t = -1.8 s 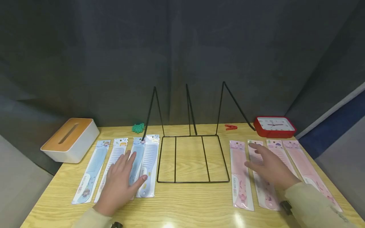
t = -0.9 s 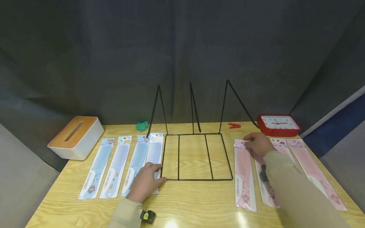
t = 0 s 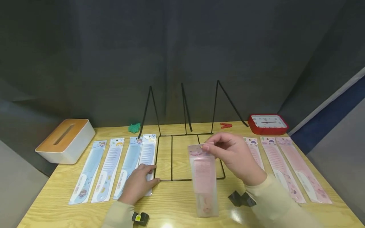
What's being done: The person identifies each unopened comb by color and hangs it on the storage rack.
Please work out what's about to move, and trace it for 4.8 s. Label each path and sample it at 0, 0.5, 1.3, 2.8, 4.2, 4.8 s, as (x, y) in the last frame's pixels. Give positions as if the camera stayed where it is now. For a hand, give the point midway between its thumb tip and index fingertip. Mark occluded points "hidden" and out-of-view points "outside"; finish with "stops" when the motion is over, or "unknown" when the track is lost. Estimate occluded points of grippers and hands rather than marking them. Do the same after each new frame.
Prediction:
packaged pink fine-tooth comb: (204, 181) (192, 168) (191, 159) (176, 115) stops
packaged pink wide-tooth comb: (257, 161) (257, 161) (257, 161) (257, 161) (241, 169) (191, 175)
right hand: (210, 145) (198, 132) (198, 124) (231, 120) (248, 127) (212, 135)

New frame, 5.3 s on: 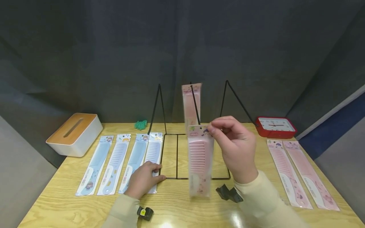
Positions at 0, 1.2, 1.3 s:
packaged pink wide-tooth comb: (200, 162) (193, 127) (193, 125)
right hand: (214, 127) (205, 96) (203, 92)

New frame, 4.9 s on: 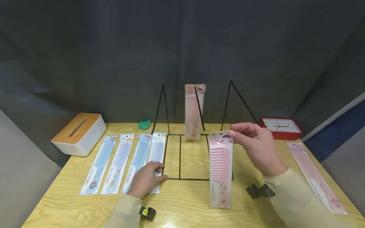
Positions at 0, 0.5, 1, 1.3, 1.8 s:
packaged pink wide-tooth comb: (221, 170) (200, 172) (199, 167) (200, 163) (195, 137)
right hand: (234, 130) (217, 130) (217, 126) (217, 124) (210, 103)

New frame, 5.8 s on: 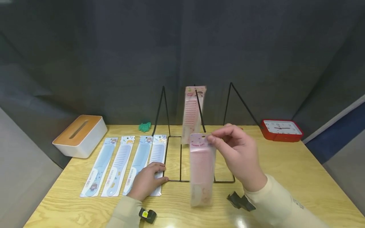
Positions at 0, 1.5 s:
packaged pink fine-tooth comb: (202, 170) (195, 124)
right hand: (215, 138) (207, 99)

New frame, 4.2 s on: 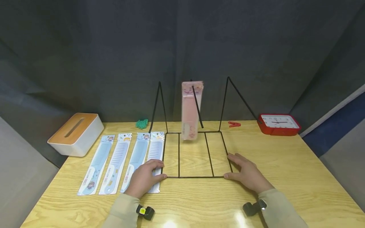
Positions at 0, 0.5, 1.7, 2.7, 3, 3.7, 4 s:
packaged blue wide-tooth comb: (155, 157) (155, 157) (153, 164) (154, 166) (153, 174) (158, 156) (163, 122)
left hand: (172, 168) (169, 162) (156, 129) (146, 136) (146, 131) (153, 113) (157, 93)

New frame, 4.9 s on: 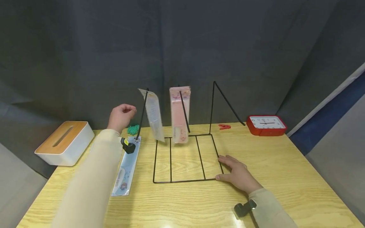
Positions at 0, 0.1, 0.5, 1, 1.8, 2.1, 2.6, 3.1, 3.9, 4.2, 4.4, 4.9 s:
packaged blue fine-tooth comb: (128, 166) (128, 166) (128, 166) (134, 166) (130, 184) (128, 190) (128, 194) (138, 180) (144, 165) (147, 147) (150, 136) (152, 120)

